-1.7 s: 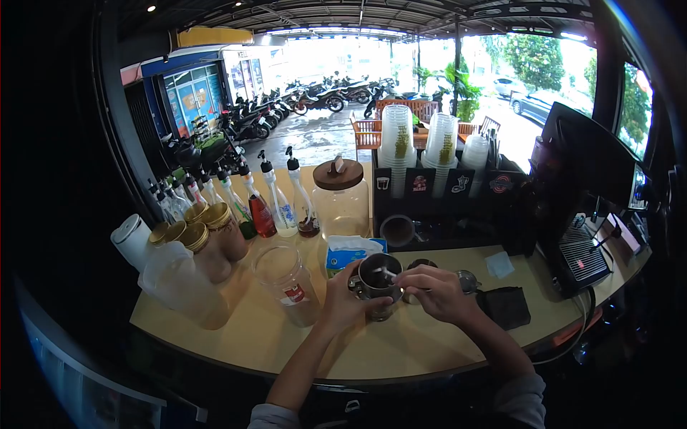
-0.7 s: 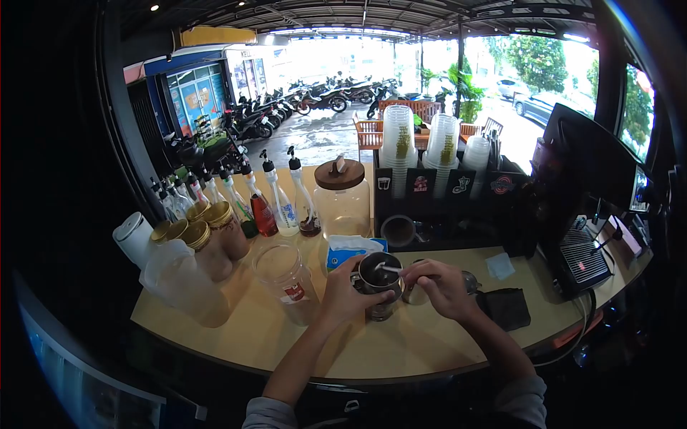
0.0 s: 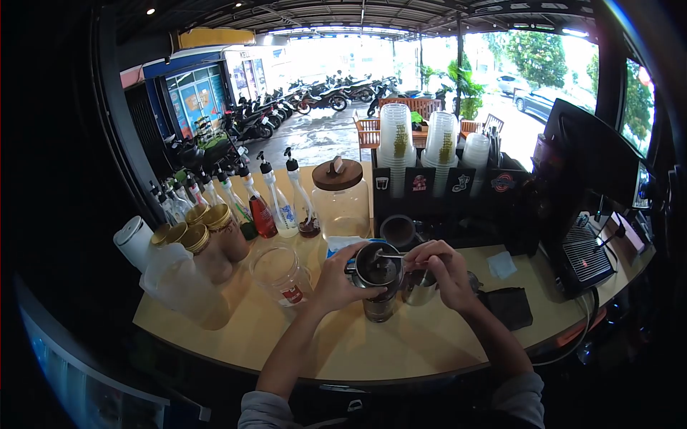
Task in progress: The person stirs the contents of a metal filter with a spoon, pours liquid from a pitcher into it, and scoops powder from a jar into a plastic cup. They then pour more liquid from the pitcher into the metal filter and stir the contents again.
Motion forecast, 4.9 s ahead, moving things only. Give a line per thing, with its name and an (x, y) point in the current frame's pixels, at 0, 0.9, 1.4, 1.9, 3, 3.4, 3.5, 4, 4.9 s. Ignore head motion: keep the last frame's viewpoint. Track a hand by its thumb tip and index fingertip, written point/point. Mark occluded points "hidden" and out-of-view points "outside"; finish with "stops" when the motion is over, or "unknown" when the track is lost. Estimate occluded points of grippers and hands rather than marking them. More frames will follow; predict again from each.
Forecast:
metal spoon: (394, 255) (405, 258) (413, 256) (408, 252) (400, 254) (402, 251) (397, 259) (398, 257) (401, 253)
right hand: (428, 258)/(415, 266) (436, 233)/(424, 240) (433, 239)/(423, 240) (426, 226)/(417, 233) (413, 229)/(406, 234) (415, 227)/(410, 235) (414, 229)/(408, 237) (416, 225)/(409, 233) (417, 225)/(409, 231)

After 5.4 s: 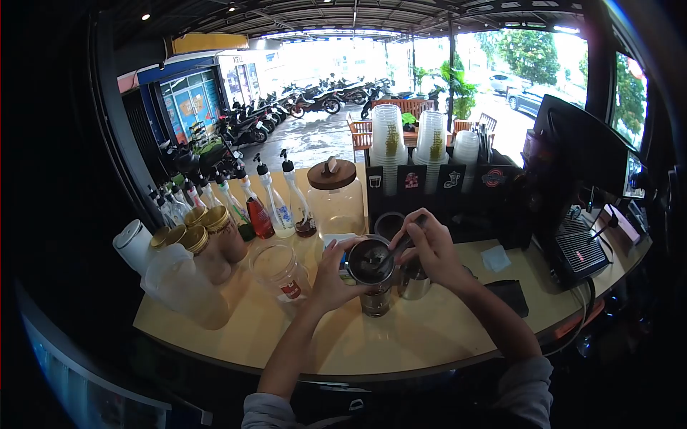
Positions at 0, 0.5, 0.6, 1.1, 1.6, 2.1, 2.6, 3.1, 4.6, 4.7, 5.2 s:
metal spoon: (396, 247) (396, 249) (400, 240) (390, 242) (394, 241) (396, 241) (403, 234) (411, 235) (355, 249) (351, 249) (346, 252)
steel pitcher: (413, 280) (413, 280) (413, 280) (413, 280) (413, 280) (413, 280) (413, 280) (413, 280) (415, 277) (415, 278) (423, 259)
left hand: (376, 281)/(359, 237) (373, 287)/(371, 239) (372, 287)/(373, 239) (372, 287)/(373, 239) (372, 282)/(361, 236) (374, 281)/(362, 237) (375, 274)/(356, 232) (379, 277)/(359, 238) (362, 252)/(360, 247) (359, 250)/(358, 245) (348, 248)/(348, 240)
right hand: (412, 217)/(407, 222) (407, 219)/(400, 226) (407, 216)/(401, 223) (398, 215)/(393, 224) (407, 213)/(399, 218) (409, 214)/(402, 221) (431, 201)/(421, 205) (443, 207)/(431, 211) (435, 265)/(434, 267) (436, 267)/(436, 274) (446, 239)/(446, 249)

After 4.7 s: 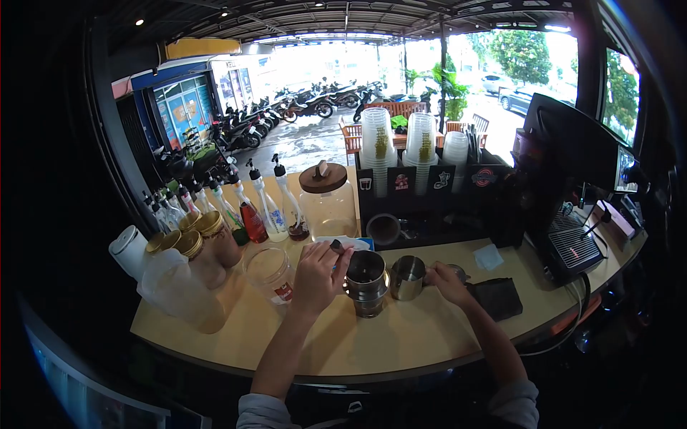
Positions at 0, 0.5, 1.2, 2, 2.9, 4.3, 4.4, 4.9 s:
metal spoon: (341, 250) (336, 253) (333, 253) (334, 252) (325, 251) (335, 252) stops
steel pitcher: (407, 278) (413, 259) (388, 233) (385, 235) (381, 230) (406, 235) (410, 241) (409, 273)
left hand: (349, 251)/(348, 246) (338, 249)/(338, 242) (338, 249)/(337, 241) (339, 248)/(338, 240) (328, 246)/(327, 239) (340, 250)/(336, 242) (340, 252)/(335, 245) (343, 256)/(342, 251)
right hand: (428, 267)/(428, 274) (436, 238)/(437, 248) (404, 212)/(417, 220) (396, 213)/(411, 219) (392, 207)/(408, 212) (419, 212)/(431, 220) (426, 219)/(434, 228) (431, 255)/(432, 264)

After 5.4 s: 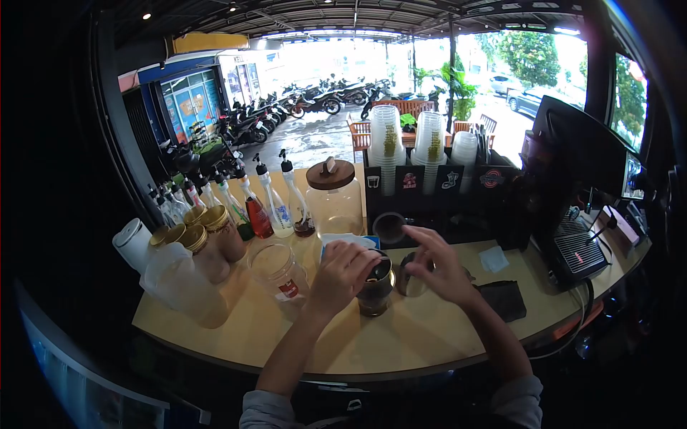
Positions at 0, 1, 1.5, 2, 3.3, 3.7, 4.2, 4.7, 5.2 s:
metal coffee filter: (377, 273) (368, 263) (367, 264) (369, 267) (370, 268) (367, 262) stops
metal spoon: (358, 253) (397, 249) (399, 245) (399, 242) (391, 236) (393, 233) (454, 252) (415, 304) (416, 312)
left hand: (373, 261)/(374, 251) (377, 283)/(360, 241) (367, 285)/(365, 237) (368, 289)/(372, 242) (371, 289)/(367, 241) (370, 283)/(363, 235) (373, 273)/(360, 230) (377, 270)/(362, 233) (379, 272)/(360, 235)
right hand: (410, 259)/(409, 233) (417, 242)/(405, 246) (421, 230)/(408, 234) (409, 223)/(401, 230) (398, 212)/(391, 220) (410, 204)/(403, 207) (489, 233)/(479, 231) (427, 310)/(426, 306) (428, 326)/(425, 317)

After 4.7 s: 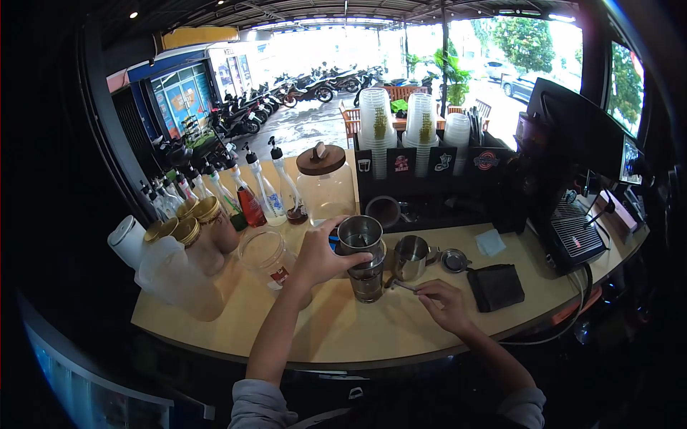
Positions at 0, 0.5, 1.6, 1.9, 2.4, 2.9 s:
steel pitcher: (410, 258) (410, 258) (415, 240) (414, 211) (392, 203) (385, 202)
right hand: (422, 295)/(421, 290) (425, 312)/(421, 302) (437, 224)/(438, 233) (436, 190)/(441, 199) (407, 180)/(422, 186) (397, 183)/(413, 184)

